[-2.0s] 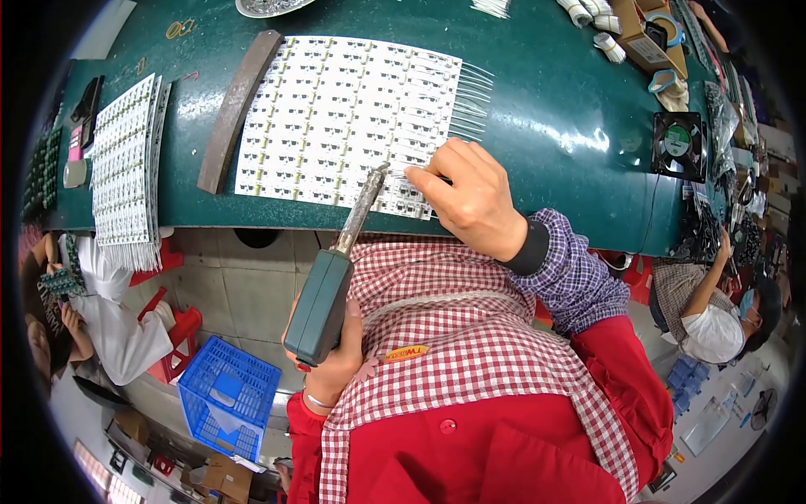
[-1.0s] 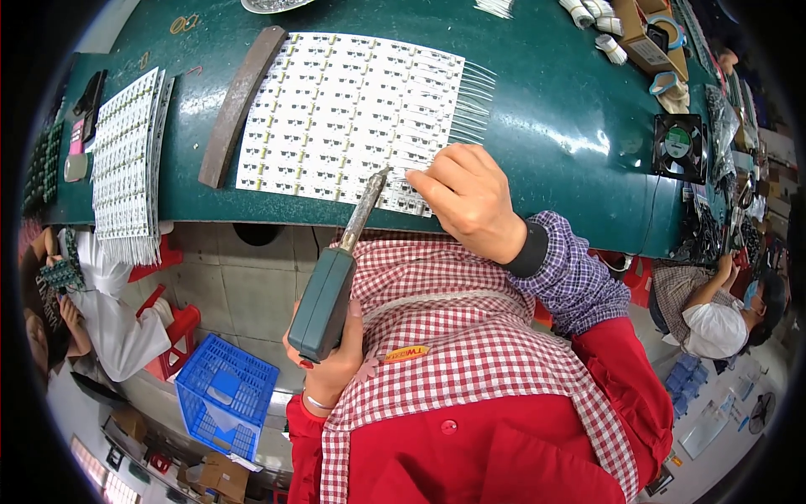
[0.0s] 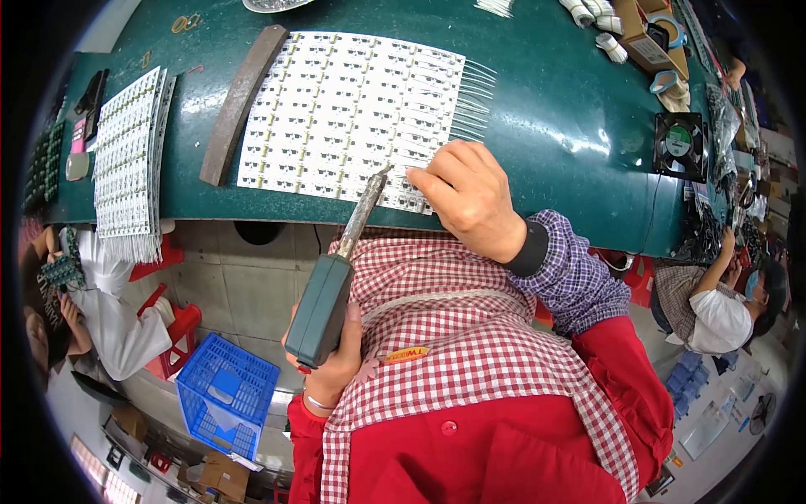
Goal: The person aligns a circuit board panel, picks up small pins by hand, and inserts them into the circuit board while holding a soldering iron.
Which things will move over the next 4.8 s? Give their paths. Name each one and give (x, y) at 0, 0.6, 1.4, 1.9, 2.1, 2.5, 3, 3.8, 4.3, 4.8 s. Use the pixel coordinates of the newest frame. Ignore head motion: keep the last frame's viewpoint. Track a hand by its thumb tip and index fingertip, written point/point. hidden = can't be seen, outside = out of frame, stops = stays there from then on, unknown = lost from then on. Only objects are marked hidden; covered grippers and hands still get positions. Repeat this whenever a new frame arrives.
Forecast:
left hand: (353, 308)/(336, 293) (353, 311)/(336, 298) (352, 311)/(341, 300) (352, 310)/(334, 295) (353, 312)/(334, 295) (354, 314)/(336, 299) (352, 314)/(337, 302) (349, 316)/(332, 303) (348, 320)/(334, 308) (350, 324)/(340, 313)
right hand: (427, 189)/(412, 172) (423, 196)/(413, 185) (423, 195)/(412, 185) (424, 194)/(411, 186) (425, 194)/(412, 185) (428, 194)/(415, 185) (428, 199)/(415, 190) (426, 200)/(414, 189) (423, 203)/(412, 194) (418, 203)/(410, 195)

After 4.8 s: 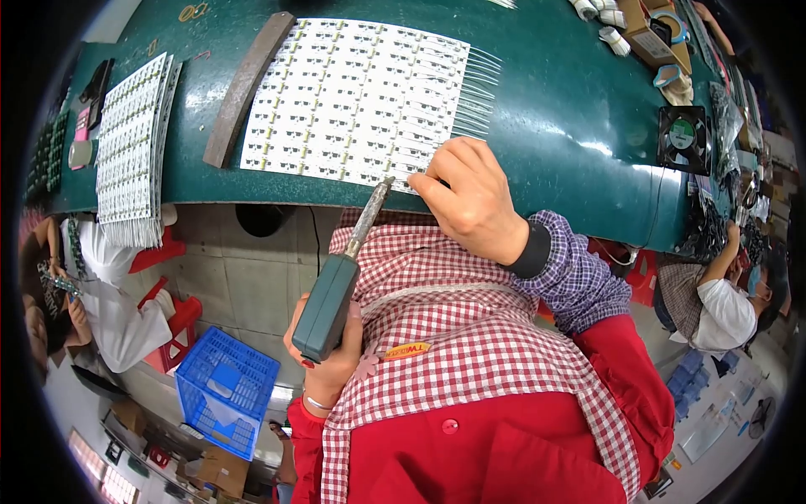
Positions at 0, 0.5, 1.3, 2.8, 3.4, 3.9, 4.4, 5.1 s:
green soldering gun: (332, 292) (325, 299) (329, 297) (113, 199) (224, 137) (240, 138) (245, 133) (306, 134)
small bunch of white wire pins: hidden hidden hidden hidden (498, 5) (480, 11) (440, 22) (401, 40)
left hand: (352, 312)/(342, 300) (349, 314)/(334, 300) (353, 315)/(339, 304) (149, 194)/(128, 182) (267, 156)/(231, 128) (286, 161)/(250, 128) (293, 156)/(257, 123) (336, 162)/(313, 142)
right hand: (423, 188)/(415, 179) (423, 191)/(416, 183) (418, 193)/(413, 188) (502, 13)/(504, 7) (505, 14)/(506, 8) (501, 21)/(494, 13) (459, 29)/(456, 27) (427, 57)/(411, 40)

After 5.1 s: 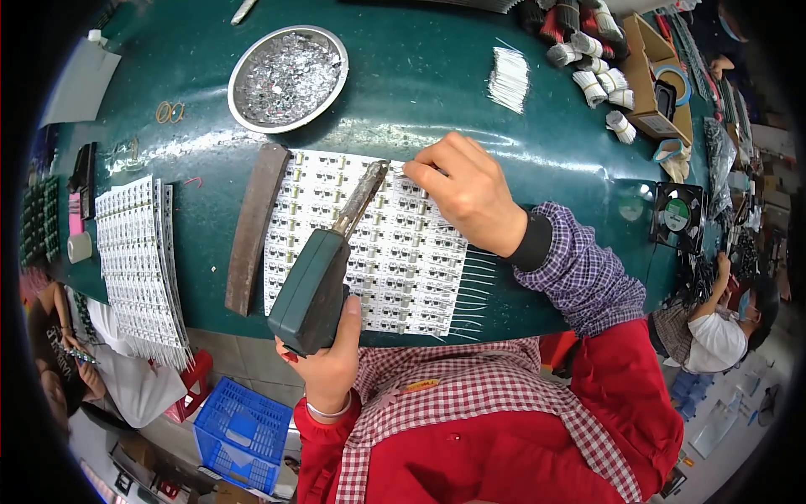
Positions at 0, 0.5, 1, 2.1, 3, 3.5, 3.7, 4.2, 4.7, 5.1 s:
green soldering gun: (317, 273) (326, 271) (320, 280) (323, 281) (317, 287) (318, 290) (321, 291) (331, 286) (323, 297) (326, 298)
small bunch of white wire pins: (402, 166) (400, 167) (400, 167) (399, 172) (399, 172) (403, 180) (399, 181) (400, 183) (400, 182) (397, 189)
left hand: (351, 303)/(325, 279) (353, 300)/(327, 277) (345, 306)/(326, 283) (354, 307)/(334, 292) (350, 310)/(330, 295) (350, 315)/(326, 297) (352, 316)/(328, 300) (356, 312)/(342, 304) (353, 319)/(333, 304) (354, 320)/(337, 311)
right hand: (429, 182)/(413, 169) (428, 185)/(412, 169) (429, 186)/(412, 169) (427, 191)/(411, 175) (424, 190)/(409, 175) (424, 197)/(416, 184) (423, 200)/(410, 182) (424, 199)/(411, 184) (423, 200)/(411, 183) (423, 209)/(409, 190)

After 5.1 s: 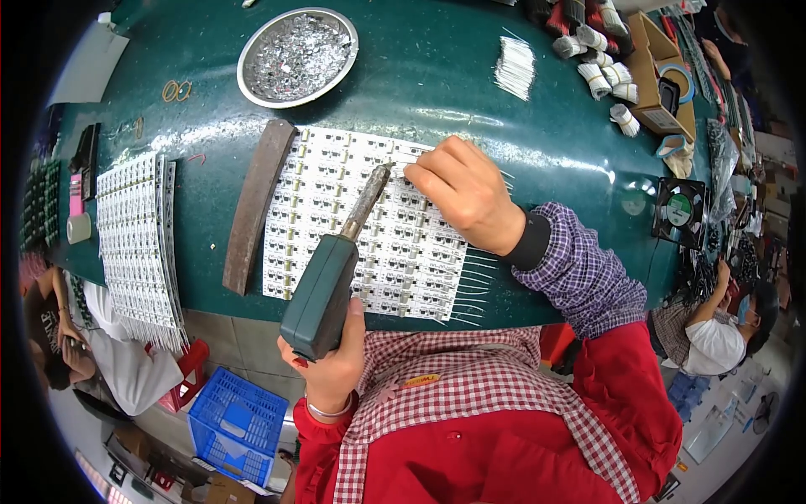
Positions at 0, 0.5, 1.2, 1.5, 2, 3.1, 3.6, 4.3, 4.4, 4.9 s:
green soldering gun: (326, 278) (331, 276) (332, 276) (333, 275) (327, 279) (331, 284) (324, 289) (333, 282) (331, 284) (313, 294)
left hand: (354, 302)/(337, 292) (363, 306)/(349, 297) (356, 303)/(344, 296) (358, 297)/(344, 294) (355, 305)/(341, 297) (359, 306)/(346, 301) (353, 310)/(339, 303) (360, 306)/(351, 302) (360, 307)/(350, 302) (346, 316)/(325, 298)
right hand: (428, 191)/(414, 170) (428, 191)/(414, 171) (429, 191)/(414, 171) (429, 190)/(414, 171) (429, 190)/(414, 170) (425, 199)/(420, 187) stops

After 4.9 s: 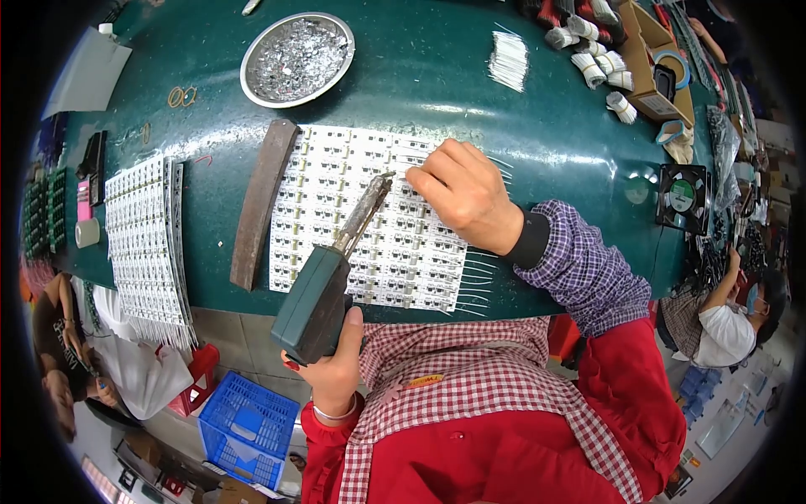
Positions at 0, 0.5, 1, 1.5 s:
left hand: (351, 309)/(330, 293) (353, 309)/(334, 297) (362, 306)/(348, 299) (354, 311)/(337, 301)

